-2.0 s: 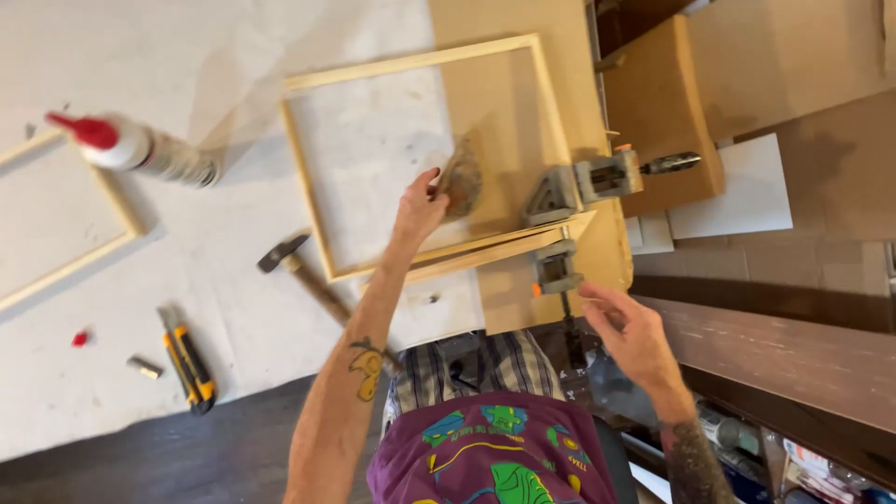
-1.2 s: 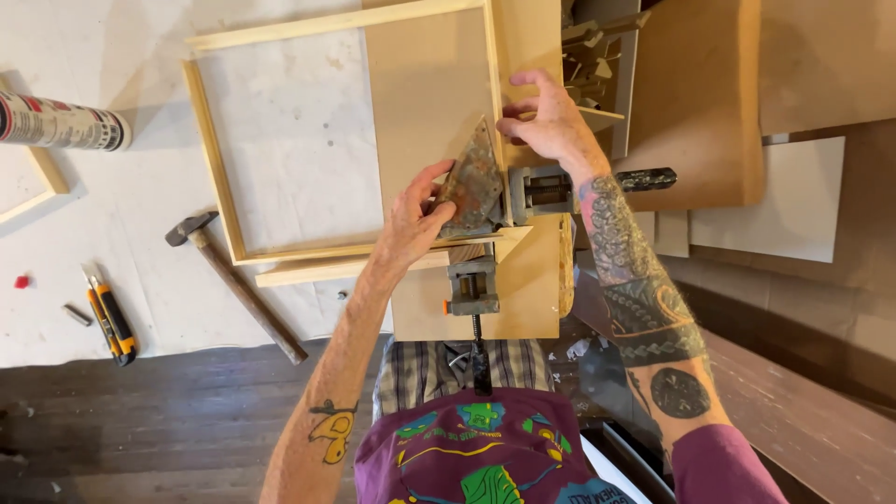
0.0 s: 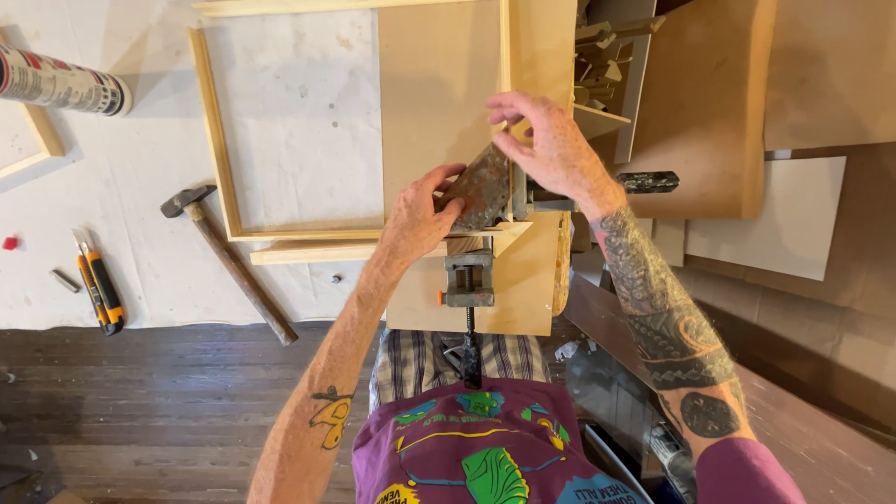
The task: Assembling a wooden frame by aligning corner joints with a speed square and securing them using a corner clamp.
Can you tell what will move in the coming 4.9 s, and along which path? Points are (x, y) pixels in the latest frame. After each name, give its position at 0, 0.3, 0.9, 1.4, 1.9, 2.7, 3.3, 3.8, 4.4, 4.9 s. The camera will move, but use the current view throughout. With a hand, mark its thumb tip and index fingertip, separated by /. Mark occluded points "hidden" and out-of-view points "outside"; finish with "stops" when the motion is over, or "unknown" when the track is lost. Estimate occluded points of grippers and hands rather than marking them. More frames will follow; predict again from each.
rusty triangular metal square: (482, 190) (461, 203) (453, 207) (453, 210) (454, 214) (475, 188) (471, 189) (473, 191) stops
L-shaped wooden frame half: (216, 133) (216, 133) (207, 146) (209, 140) (209, 140) (204, 129) (197, 119) stops
L-shaped wooden frame half: (505, 63) (491, 82) stops
short mitred wooden strip: (350, 253) (350, 253) (357, 254) (358, 251) (375, 252) (401, 234) (388, 236) stops
left hand: (457, 201)/(466, 170) (440, 259)/(429, 193) (373, 252)/(391, 241) (371, 250)/(392, 239) (395, 260)/(413, 257) (453, 248)/(463, 245) (445, 247)/(457, 245) (444, 245)/(458, 247) (449, 250)/(459, 247) (458, 254)/(466, 247)
right hand: (498, 138)/(486, 109) (470, 212)/(456, 167) (468, 224)/(448, 174) (466, 218)/(443, 177) (464, 214)/(447, 178) (450, 373)/(480, 348) (474, 363)/(456, 375) (465, 359)/(455, 365) (473, 352)/(456, 346) (431, 344)/(433, 365)

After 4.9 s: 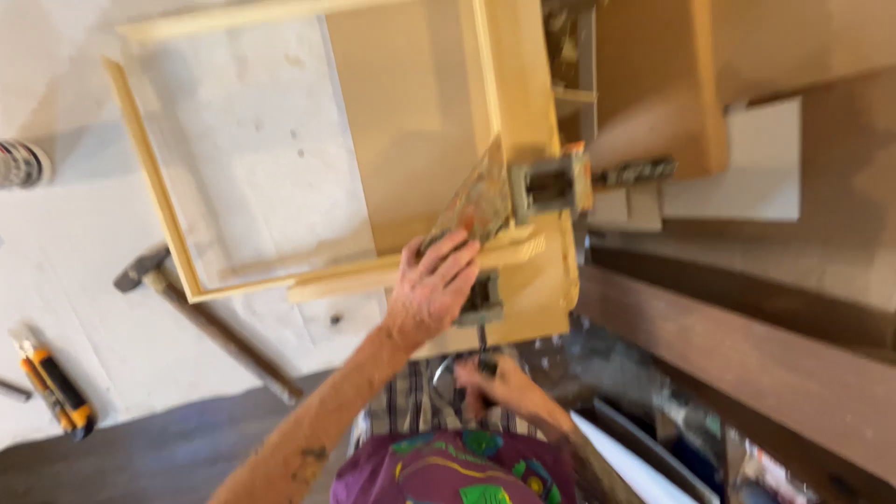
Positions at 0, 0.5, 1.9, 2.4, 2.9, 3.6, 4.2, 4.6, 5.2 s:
rusty triangular metal square: (479, 200) (483, 178) (492, 177) (491, 180) (488, 180) (486, 178) (484, 178) (485, 180) (473, 182)
L-shaped wooden frame half: (151, 178) (160, 181) (186, 172) (186, 180) (183, 182) (181, 190) (171, 183) (166, 189) (145, 206)
left hand: (470, 272)/(477, 263) (493, 279)/(499, 223) (504, 253)/(510, 234) (510, 256)/(510, 234) (509, 259)/(508, 231) (502, 257)/(509, 231) (502, 258)/(504, 234) (509, 262)/(505, 242) (507, 264)/(497, 240)
right hand: (456, 371)/(462, 391) (470, 35)/(478, 13) (641, 188)/(640, 164) (637, 191)/(631, 163) (634, 191)/(630, 160) (623, 185)/(618, 163) (602, 198)/(618, 180) (593, 192)/(629, 194) (502, 376)/(483, 379)

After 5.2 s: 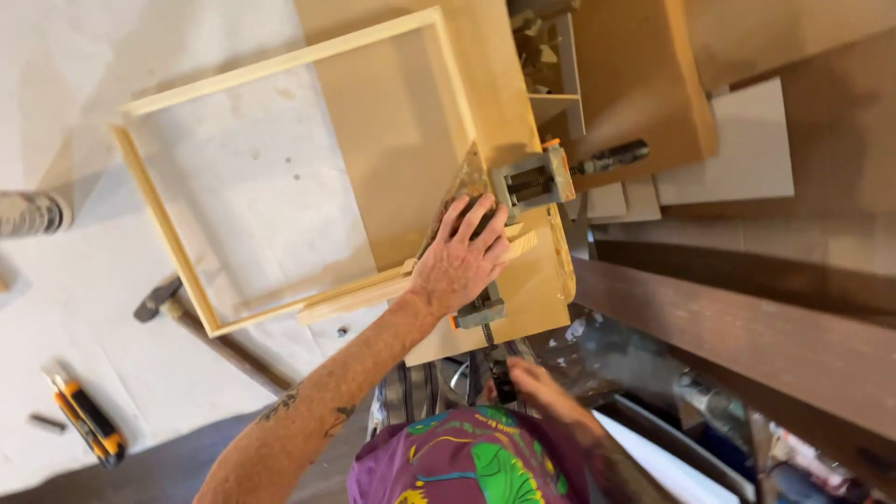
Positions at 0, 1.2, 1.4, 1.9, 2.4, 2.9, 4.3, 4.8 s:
rusty triangular metal square: (466, 185) (484, 198) (484, 198) (484, 198) (484, 198) (484, 198) (483, 171) (477, 174)
L-shaped wooden frame half: (164, 228) (190, 243) (205, 233) (226, 222) (247, 220) (294, 231) (287, 222) (275, 222)
short mitred wooden strip: (406, 283) (500, 247) (432, 275) (420, 283) (419, 284) (518, 242) (424, 289) (419, 292)
gray screw clamp with black handle: (480, 309) (492, 294) (492, 294) (492, 294) (492, 294) (492, 294) (501, 296) (472, 297)
left hand: (505, 262)/(494, 238) (493, 265)/(506, 221) (383, 271)/(382, 254) (382, 283)/(388, 271) (385, 280)/(390, 270) (487, 256)/(513, 247) (475, 255)/(509, 236) (470, 250)/(504, 235)
right hand: (510, 371)/(492, 376) (478, 283)/(527, 239) (480, 286)/(531, 240) (484, 281)/(504, 252) (491, 279)/(501, 254) (491, 277)/(503, 255) (516, 370)/(539, 346) (508, 379)/(507, 357)

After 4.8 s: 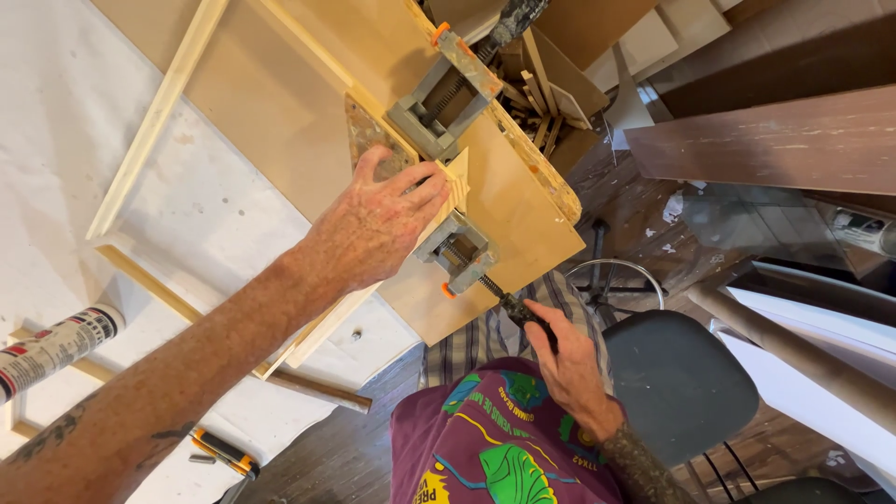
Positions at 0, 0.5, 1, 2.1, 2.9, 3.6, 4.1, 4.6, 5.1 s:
L-shaped wooden frame half: (168, 298) (171, 284) (172, 285) (173, 288) (175, 290) (171, 278) (183, 273) (171, 284) (166, 295)
short mitred wooden strip: (367, 291) (365, 291) (359, 294) (356, 292) (359, 288) (371, 280) (380, 276) (363, 282) (358, 286)
left hand: (409, 220)/(440, 185) (411, 217)/(446, 185) (409, 214)/(444, 184) (409, 208)/(447, 177) (422, 221)/(434, 172) (423, 216)/(429, 196) stops
right hand: (530, 330)/(527, 304) (519, 318)/(515, 297) (520, 266)/(527, 242) (501, 213)/(511, 150) (524, 297)/(499, 333) (515, 306)/(514, 340) (508, 309)/(511, 331) (443, 233)/(477, 152) (536, 270)/(544, 256)

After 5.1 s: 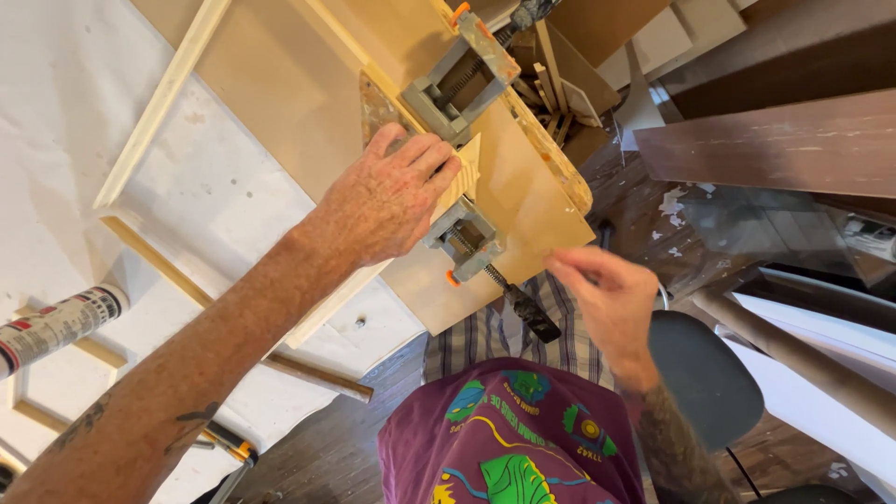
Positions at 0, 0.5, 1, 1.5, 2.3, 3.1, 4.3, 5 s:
L-shaped wooden frame half: (176, 277) (173, 278) (178, 281) (176, 278) (176, 279) (160, 270) stops
left hand: (431, 204)/(450, 170) (427, 211)/(448, 172) (439, 223)/(451, 169) (435, 214)/(451, 169) (434, 215)/(449, 172) (425, 214)/(444, 169) (431, 219)/(449, 183) (427, 206)/(453, 178)
right hand: (545, 264)/(554, 250) (594, 294)/(572, 291) (493, 221)/(505, 217) (534, 287)/(517, 331) (468, 194)/(470, 167) (467, 194)/(461, 170) (512, 299)/(516, 341) (479, 323)/(514, 333)

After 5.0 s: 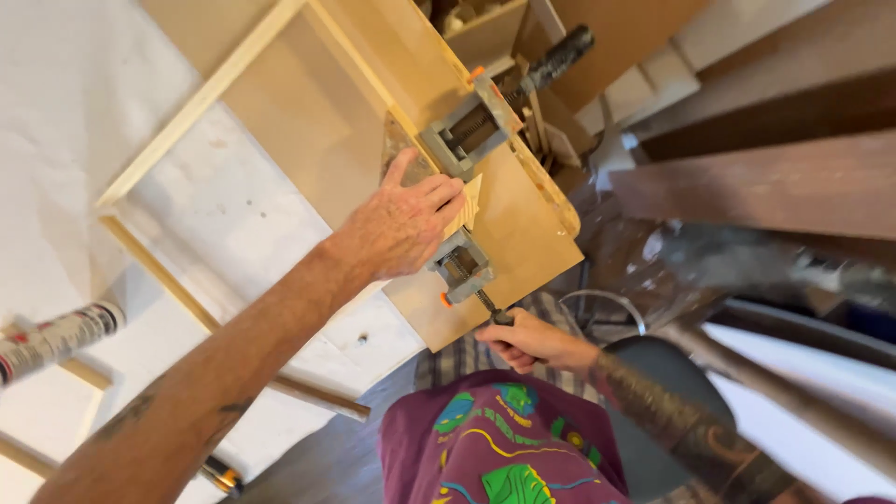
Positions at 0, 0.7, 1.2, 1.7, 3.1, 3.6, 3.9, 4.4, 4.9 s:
rusty triangular metal square: (399, 146) (404, 216) stops
L-shaped wooden frame half: (171, 284) (185, 322) stops
small dark stack of V-nails: (363, 337) (363, 337) (374, 318) (421, 436) (347, 349) (342, 368) stops
tiny metal V-nail: hidden hidden hidden hidden (375, 396) (343, 438) (331, 453) (349, 457) outside
left hand: (435, 226)/(458, 202) outside (394, 329)/(390, 320) (439, 434)/(418, 412) (357, 355)/(357, 347) (350, 444)/(342, 438) (333, 457)/(336, 448) (336, 492)/(358, 477) outside
right hand: (479, 337)/(512, 346) outside (433, 446)/(420, 423) (426, 455)/(411, 464) (378, 393)/(381, 402) (349, 438)/(346, 439) (336, 455)/(333, 457) (350, 458)/(351, 454) outside/(355, 502)

